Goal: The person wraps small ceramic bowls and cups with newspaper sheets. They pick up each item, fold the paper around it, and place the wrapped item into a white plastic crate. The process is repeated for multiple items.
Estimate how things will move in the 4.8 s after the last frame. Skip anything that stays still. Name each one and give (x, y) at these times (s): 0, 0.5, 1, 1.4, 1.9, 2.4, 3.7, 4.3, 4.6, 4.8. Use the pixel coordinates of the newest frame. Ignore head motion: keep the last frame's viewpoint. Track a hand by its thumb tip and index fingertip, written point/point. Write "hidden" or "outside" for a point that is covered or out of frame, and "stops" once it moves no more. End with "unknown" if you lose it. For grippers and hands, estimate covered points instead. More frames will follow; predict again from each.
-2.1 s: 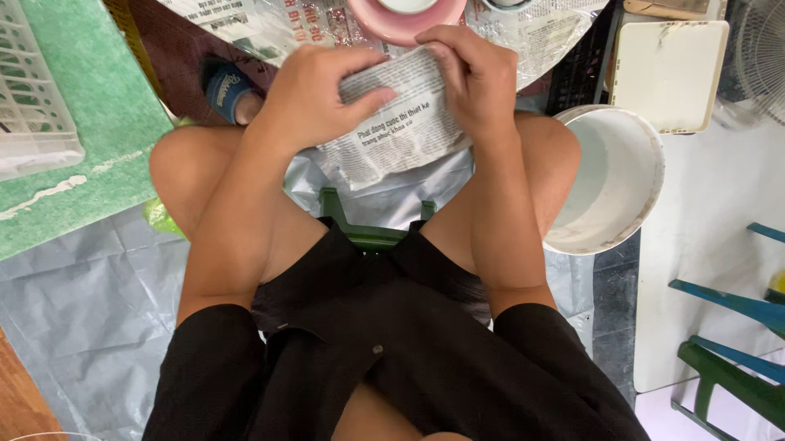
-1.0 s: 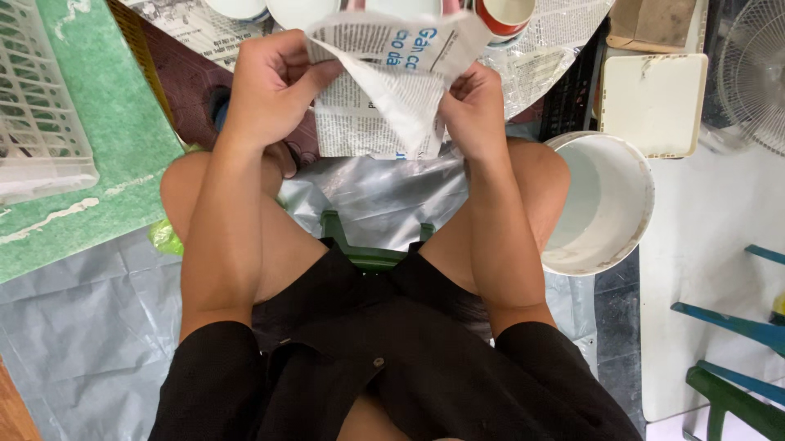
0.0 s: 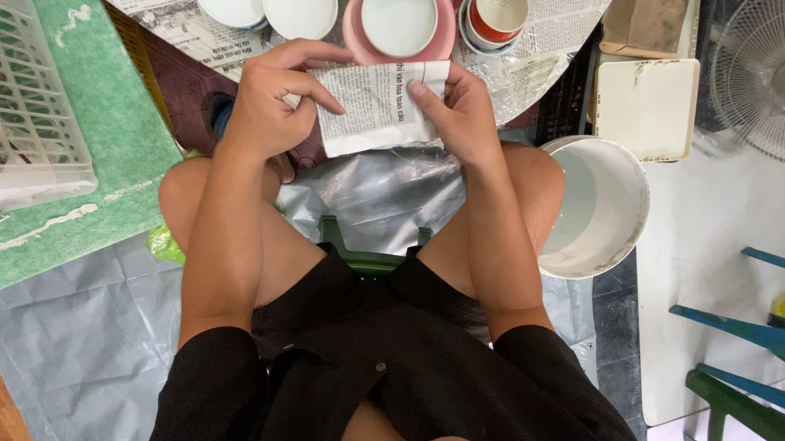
black-and-white newspaper sheet: (378, 107) (379, 119) (387, 114) (394, 135) (401, 83) (394, 84) (390, 97) (381, 114) stops
left hand: (309, 95)/(340, 98) (374, 93)/(365, 84) (361, 93)/(322, 94) (391, 118)/(371, 104) (374, 77)/(353, 86) (370, 90)/(372, 70) (369, 77)/(367, 61) (380, 87)/(374, 80) stops
right hand: (412, 86)/(410, 64) (393, 97)/(396, 82) (434, 67)/(431, 64) (420, 92)/(422, 83) (402, 98)/(413, 52) (410, 86)/(409, 69) (412, 75)/(410, 65) (397, 84)/(402, 90) (399, 79)/(400, 91) (401, 77)/(399, 88)

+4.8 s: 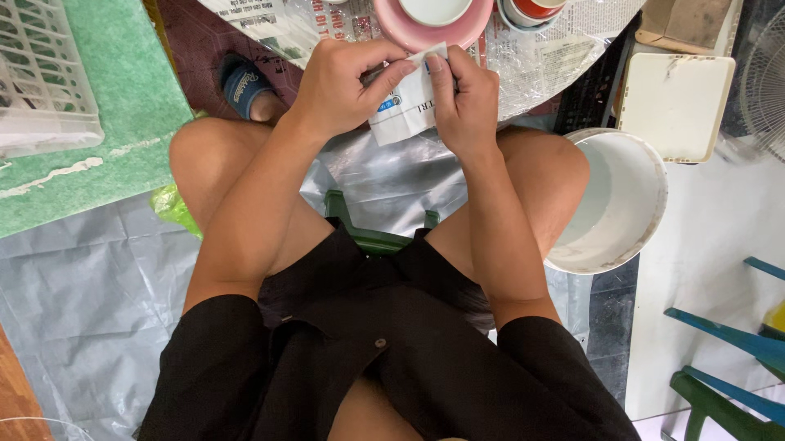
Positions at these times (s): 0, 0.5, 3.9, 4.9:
black-and-white newspaper sheet: (406, 100) (419, 95) hidden outside
left hand: (412, 68)/(404, 62) (402, 73)/(359, 77) unknown
right hand: (433, 56)/(429, 68) (455, 50)/(450, 62) (203, 231)/(182, 197) (186, 143)/(151, 84)

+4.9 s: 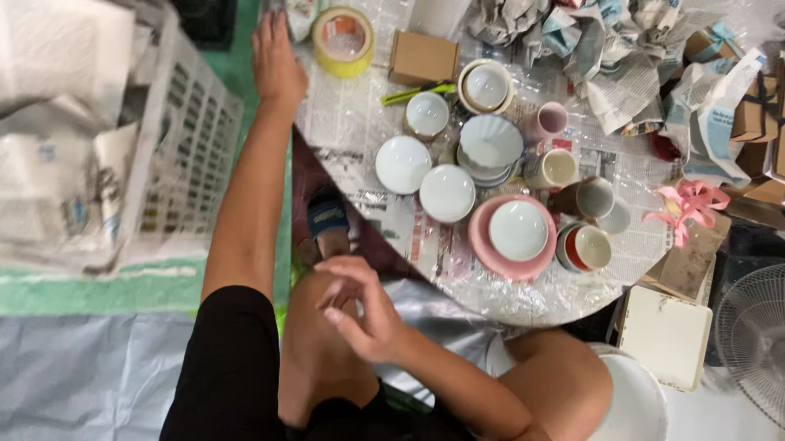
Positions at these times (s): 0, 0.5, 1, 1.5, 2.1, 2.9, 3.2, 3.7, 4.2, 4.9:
newspaper sheet with colorful photos and stripes: (300, 16) (295, 34) (393, 130) (534, 267) (530, 281) (495, 266) (510, 280) (457, 252) (296, 174) (313, 149)
glossy black ceramic dish: hidden hidden hidden hidden hidden hidden hidden (521, 297) (415, 201) hidden
left hand: (295, 61)/(281, 12) (280, 35)/(284, 28) unknown
right hand: (332, 312)/(335, 271) (342, 297)/(347, 258) (356, 298)/(364, 255) (569, 284)/(549, 245) (534, 293)/(554, 262) (550, 283)/(557, 278) (534, 289)/(532, 278) (535, 294)/(528, 279) (432, 202)/(441, 183) (326, 99)/(338, 90)

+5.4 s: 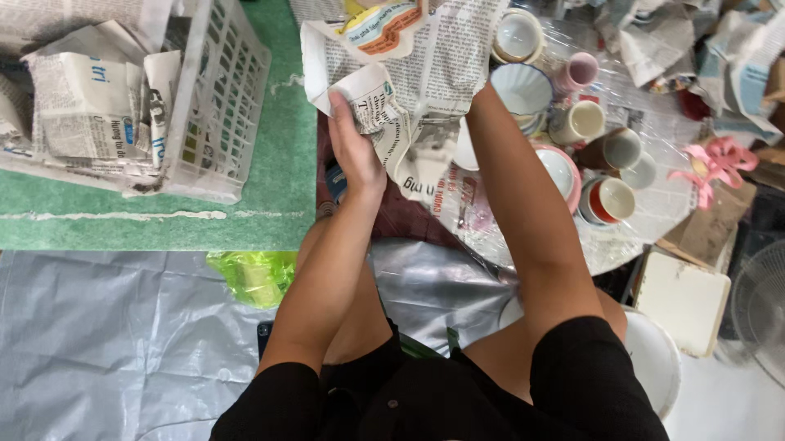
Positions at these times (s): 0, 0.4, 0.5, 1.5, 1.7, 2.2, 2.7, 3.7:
newspaper sheet with colorful photos and stripes: (405, 80) (529, 145) (552, 196) (572, 216) (561, 214) (558, 219) (572, 233) (542, 225)
left hand: (331, 100)/(348, 75) (463, 145)/(454, 98) (508, 177)/(505, 121) (536, 184)/(534, 151) (509, 161)/(518, 145) (500, 207)/(521, 173) (572, 220)/(565, 174) (521, 157)/(491, 164)
right hand: (431, 4)/outside (570, 154)/(574, 136) (592, 200)/(597, 189) (615, 232)/(617, 224) (605, 230)/(609, 220) (612, 229)/(610, 223) (608, 226)/(607, 224) (611, 236)/(626, 204)

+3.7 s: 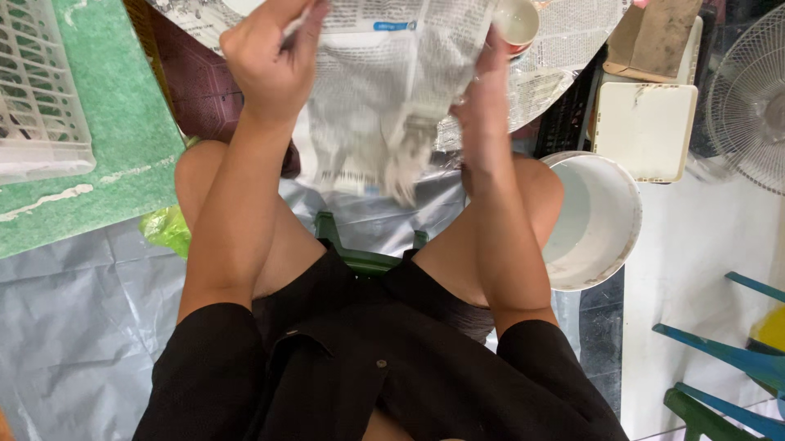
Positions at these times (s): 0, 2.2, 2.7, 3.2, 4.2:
newspaper sheet with colorful photos and stripes: (386, 86) (371, 77) (396, 87) (417, 104) (404, 93)
right hand: (468, 69)/(491, 23) (441, 66)/(439, 58) (460, 53)/(460, 50) (486, 65)/(490, 62) (449, 79)/(474, 31)

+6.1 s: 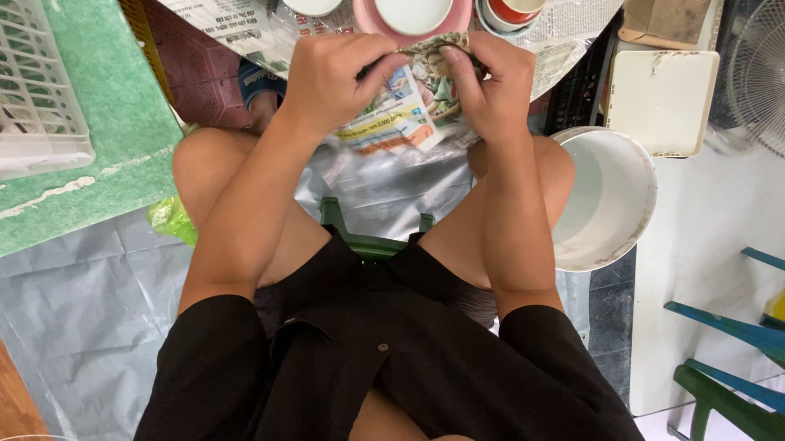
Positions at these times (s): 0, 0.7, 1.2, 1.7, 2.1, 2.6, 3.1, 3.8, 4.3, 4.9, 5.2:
newspaper sheet with colorful photos and stripes: (405, 100) (397, 111) (419, 88) (389, 148) (373, 93) (382, 30) (369, 59) (376, 49) (374, 77) (397, 83) (384, 119)
left hand: (407, 61)/(394, 52) (388, 70)/(377, 61) (342, 37)/(333, 30) (404, 104)/(379, 87) (359, 51)/(346, 35) (322, 0)/outside (319, 23)/(313, 11) (295, 41)/(325, 38) (354, 43)/(353, 31) (367, 62)/(351, 56) (394, 96)/(372, 81)
right hand: (449, 46)/(452, 47) (441, 57)/(444, 51) (504, 22)/(509, 20) (425, 85)/(435, 59) (435, 65)/(439, 59) (431, 54)/(450, 14) (418, 31)/(415, 20) (413, 30)/outside (392, 55)/(397, 32) (442, 22)/(435, 19) (406, 57)/(400, 50)

